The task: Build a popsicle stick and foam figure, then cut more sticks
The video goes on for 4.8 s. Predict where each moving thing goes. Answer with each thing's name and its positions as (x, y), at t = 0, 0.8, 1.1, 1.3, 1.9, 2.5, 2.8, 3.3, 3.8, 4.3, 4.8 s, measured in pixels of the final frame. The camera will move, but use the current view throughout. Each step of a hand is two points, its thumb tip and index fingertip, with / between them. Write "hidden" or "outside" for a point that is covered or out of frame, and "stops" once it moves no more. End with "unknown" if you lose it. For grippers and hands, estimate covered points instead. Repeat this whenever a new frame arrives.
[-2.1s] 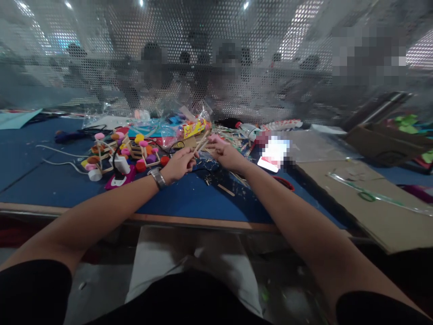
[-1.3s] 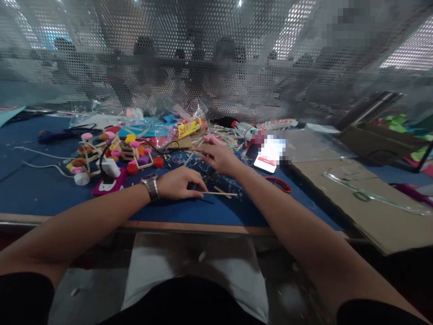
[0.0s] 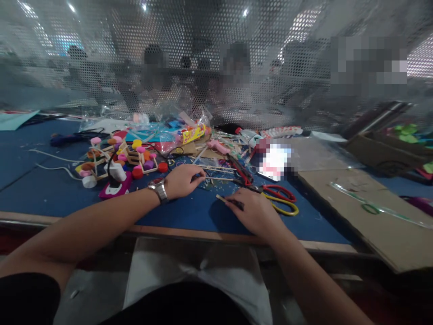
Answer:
red and black utility knife: (239, 170) (239, 170) (239, 170) (239, 170) (238, 168) (280, 183) (268, 189) (238, 194) (261, 187) (251, 201) (232, 209)
thin wooden stick: (216, 179) (224, 201) (225, 206) (226, 203) (227, 206) (229, 205) (232, 209) (229, 212) (231, 212) (221, 211) (215, 209)
short flat popsicle stick piece: (222, 199) (214, 206) (214, 206) (214, 206) (214, 206) (214, 206) (214, 206) (214, 206) (214, 206) (214, 206) hidden
left hand: (204, 179)/(204, 180) (212, 202)/(211, 201) (215, 207)/(213, 205) (215, 203)/(213, 202) (217, 210)/(215, 206) (215, 207)/(216, 207) (215, 206)/(217, 208) (214, 209)/(218, 210) (206, 214)/(212, 208) (201, 210)/(202, 207) (208, 207)/(207, 208)
right hand: (227, 201)/(223, 202) (264, 194)/(254, 191) (275, 197)/(264, 190) (276, 196)/(263, 189) (241, 180)/(237, 176) (288, 196)/(288, 195) (272, 206)/(279, 196) (240, 205)/(243, 206) (259, 200)/(267, 188) (241, 206)/(242, 199) (233, 213)/(228, 210)

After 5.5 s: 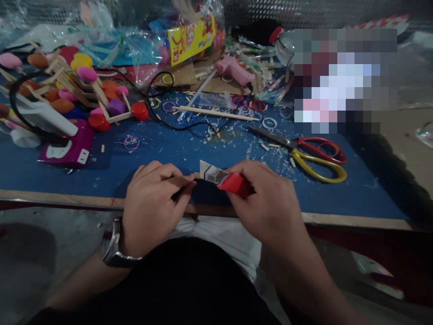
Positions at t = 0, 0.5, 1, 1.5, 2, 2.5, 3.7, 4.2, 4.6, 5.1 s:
red and black utility knife: (232, 182) (231, 182) (232, 179) (232, 179) (231, 179) (232, 178) (300, 260) (275, 244) (261, 243) (246, 246)
thin wooden stick: (199, 180) (199, 179) (205, 179) (205, 179) (210, 178) hidden (234, 181) (248, 183) stops
left hand: (192, 181)/(195, 181) (189, 181)/(193, 182) (189, 181)/(192, 181) (187, 179)/(190, 174) (205, 177)/(205, 181) (207, 174)/(203, 186) (206, 175)/(218, 177) (208, 177)/(220, 178) (208, 178)/(217, 178) (208, 182)/(215, 182)
right hand: (234, 187)/(227, 183) (235, 184)/(228, 183) (234, 184)/(228, 182) (232, 183)/(228, 183) (235, 185)/(227, 181) (234, 184)/(227, 180) (251, 227)/(262, 193) (239, 204)/(231, 202) (231, 204)/(227, 204) (227, 205)/(221, 211)

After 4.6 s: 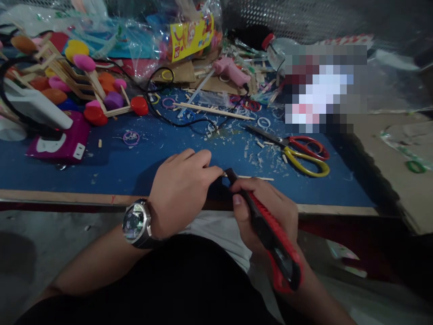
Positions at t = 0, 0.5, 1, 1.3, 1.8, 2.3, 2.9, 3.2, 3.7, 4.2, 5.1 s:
red and black utility knife: (266, 230) (251, 235) (248, 233) (242, 233) (253, 234) (251, 236) (244, 237) (241, 239) (255, 261) (254, 243) (250, 237)
left hand: (211, 173)/(218, 173) (210, 177)/(217, 177) (212, 180)/(214, 182) (211, 179)/(213, 181) (213, 179)/(212, 185) (217, 176)/(215, 190) (219, 175)/(213, 190) (220, 173)/(214, 189) (222, 171)/(215, 185) (224, 171)/(222, 178) (220, 172)/(213, 188)
right hand: (235, 196)/(232, 196) (230, 198)/(226, 204) (229, 199)/(222, 201) (227, 200)/(220, 203) (231, 196)/(224, 202) (230, 200)/(225, 204) (230, 203)/(224, 208) (226, 205)/(224, 212) (232, 219)/(229, 228) (232, 203)/(228, 209) (231, 199)/(224, 201)

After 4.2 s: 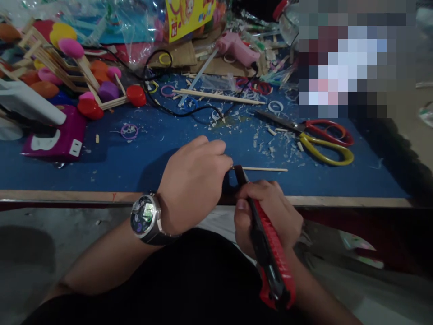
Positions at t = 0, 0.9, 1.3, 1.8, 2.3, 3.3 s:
red and black utility knife: (266, 241) (262, 235) (258, 235) (256, 238) (260, 240) (254, 233)
left hand: (230, 162)/(228, 171) (226, 164)/(219, 182) (223, 165)/(220, 183) (231, 165)/(221, 182) (223, 176)/(228, 167) (223, 195)/(229, 171)
right hand: (240, 198)/(236, 205) (239, 193)/(231, 196) (238, 194)/(232, 197) (236, 200)/(232, 209) (238, 198)/(233, 205) (236, 194)/(229, 199)

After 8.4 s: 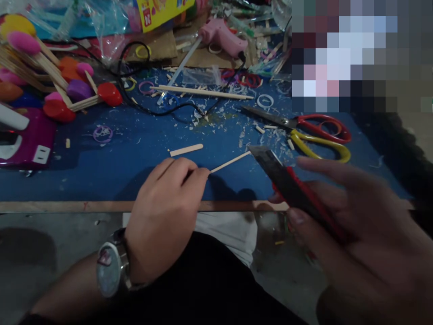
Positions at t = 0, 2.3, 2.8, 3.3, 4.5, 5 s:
red and black utility knife: (301, 200) hidden (242, 204) (239, 202) (232, 193) (229, 188)
thin wooden stick: (228, 163) (238, 158) (239, 158) (240, 162) (244, 161) (245, 161)
left hand: (197, 180)/(207, 179) (202, 199)/(216, 175) (207, 197)/(221, 171) (211, 201)/(219, 172) (214, 203)/(218, 173) (213, 203)/(224, 174)

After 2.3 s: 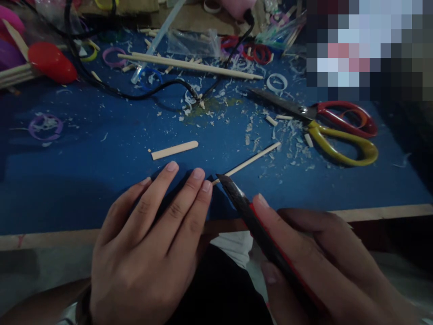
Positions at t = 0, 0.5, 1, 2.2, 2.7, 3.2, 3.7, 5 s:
red and black utility knife: hidden (253, 229) (249, 228) (243, 219) (238, 211) (235, 210) (246, 226) (243, 221)
thin wooden stick: (246, 163) (249, 163) (250, 170) (257, 170) (259, 169) (258, 169) (259, 174) (256, 166)
left hand: (196, 218)/(217, 188) (204, 216)/(223, 182) (209, 222)/(221, 184) (213, 225)/(219, 186) (212, 226)/(228, 189) (218, 232)/(222, 188) (220, 234)/(233, 192) (220, 232)/(220, 184)

